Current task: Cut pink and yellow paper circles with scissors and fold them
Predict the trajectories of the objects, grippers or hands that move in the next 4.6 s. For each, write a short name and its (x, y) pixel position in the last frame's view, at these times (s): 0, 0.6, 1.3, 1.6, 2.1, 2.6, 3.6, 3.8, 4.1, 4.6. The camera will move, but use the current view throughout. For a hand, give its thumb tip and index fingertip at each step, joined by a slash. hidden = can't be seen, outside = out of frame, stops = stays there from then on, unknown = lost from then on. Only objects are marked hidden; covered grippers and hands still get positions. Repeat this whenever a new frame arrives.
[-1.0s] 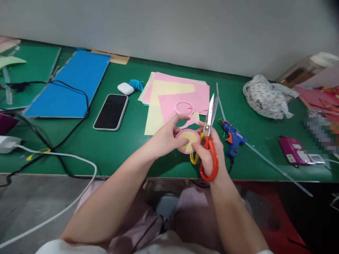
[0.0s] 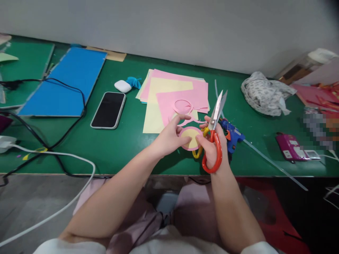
red and yellow handled scissors: (212, 133) (211, 134) (194, 142) (194, 143) (194, 143) (193, 143) (193, 142) (193, 142) (193, 142) hidden
yellow paper circle: (191, 138) (185, 127) (174, 115) stops
pink paper circle: (191, 138) (185, 127) (174, 115) stops
left hand: (190, 140)/(190, 120) (186, 128)/(179, 109) (175, 117)/(160, 99) (176, 118)/(162, 100) (177, 117)/(160, 100) (178, 118)/(162, 102) stops
right hand: (196, 135)/(203, 118) (196, 133)/(203, 118) (181, 157)/(185, 126) (180, 156)/(184, 131) (178, 156)/(183, 131) unknown

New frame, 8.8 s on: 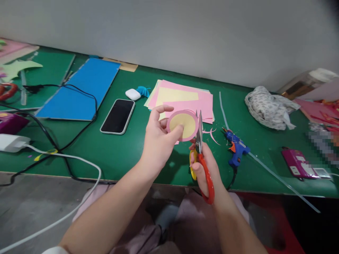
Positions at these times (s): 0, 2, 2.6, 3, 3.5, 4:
yellow paper circle: (183, 126) (173, 126) (171, 126) (170, 127) (171, 129) (175, 133)
pink paper circle: (183, 126) (173, 126) (171, 126) (170, 127) (171, 129) (175, 133)
left hand: (184, 128)/(173, 111) (170, 129)/(166, 106) (168, 131)/(166, 106) (167, 130)/(166, 107) (169, 132)/(168, 109) (174, 136)/(173, 112)
right hand: (192, 163)/(188, 144) (193, 170)/(185, 147) (193, 171)/(186, 149) (194, 174)/(187, 151) (201, 177)/(190, 149) (203, 182)/(189, 144)

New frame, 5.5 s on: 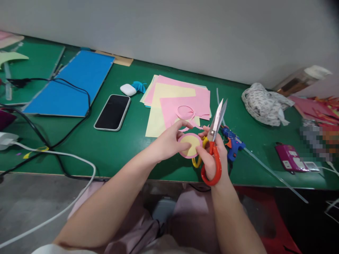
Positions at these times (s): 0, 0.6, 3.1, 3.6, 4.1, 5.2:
red and yellow handled scissors: (211, 143) (215, 136) (202, 136) stops
yellow paper circle: (190, 145) (157, 116) (157, 120) (155, 111) (183, 123) (177, 121)
pink paper circle: (190, 145) (157, 116) (159, 126) (159, 126) hidden hidden
left hand: (189, 146)/(191, 129) (158, 118)/(155, 106) (156, 121)/(158, 118) (154, 114)/(156, 113) (185, 122)/(181, 115) (179, 120)/(176, 116)
right hand: (196, 146)/(202, 128) (202, 135)/(208, 123) unknown

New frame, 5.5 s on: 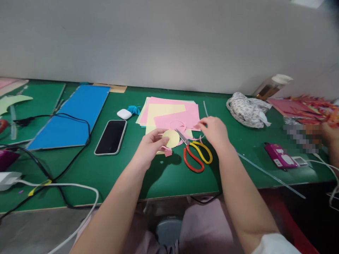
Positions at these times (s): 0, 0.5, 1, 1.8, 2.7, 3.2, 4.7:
yellow paper circle: (171, 138) (173, 139) (179, 138) (183, 145) (183, 144) (183, 145) (186, 147)
small pink paper scrap: (197, 126) (182, 127) stops
left hand: (173, 138)/(170, 133) (173, 137)/(170, 132) (175, 135)/(176, 133) (185, 147)/(175, 132) (183, 148)/(176, 131) (182, 147)/(177, 136) (185, 150)/(182, 143)
right hand: (199, 124)/(197, 127) (179, 150)/(169, 134) (182, 138)/(183, 139) (189, 145)/(193, 140) (188, 146)/(192, 137) (189, 147)/(192, 136) (193, 144)/(195, 135)

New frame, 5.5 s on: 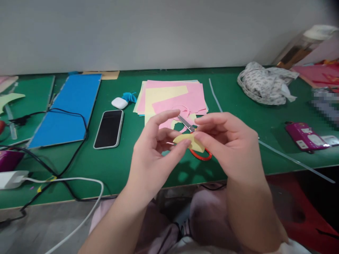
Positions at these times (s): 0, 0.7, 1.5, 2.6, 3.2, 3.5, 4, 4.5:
yellow paper circle: (189, 142) (186, 135) (185, 132) (182, 129) (179, 131) (179, 131) (187, 127) (180, 133)
left hand: (194, 142)/(182, 113) (189, 136)/(173, 111) (181, 135)/(170, 109) (179, 134)/(166, 111) (175, 136)/(166, 113) (177, 134)/(166, 113) (178, 132)/(168, 113) (177, 133)/(169, 120)
right hand: (194, 134)/(194, 124) (195, 133)/(196, 116) (190, 132)/(194, 116) (191, 129)/(192, 130) (188, 131)/(187, 134) (188, 132)/(186, 135) (195, 126)/(199, 126) (189, 131)/(186, 133)

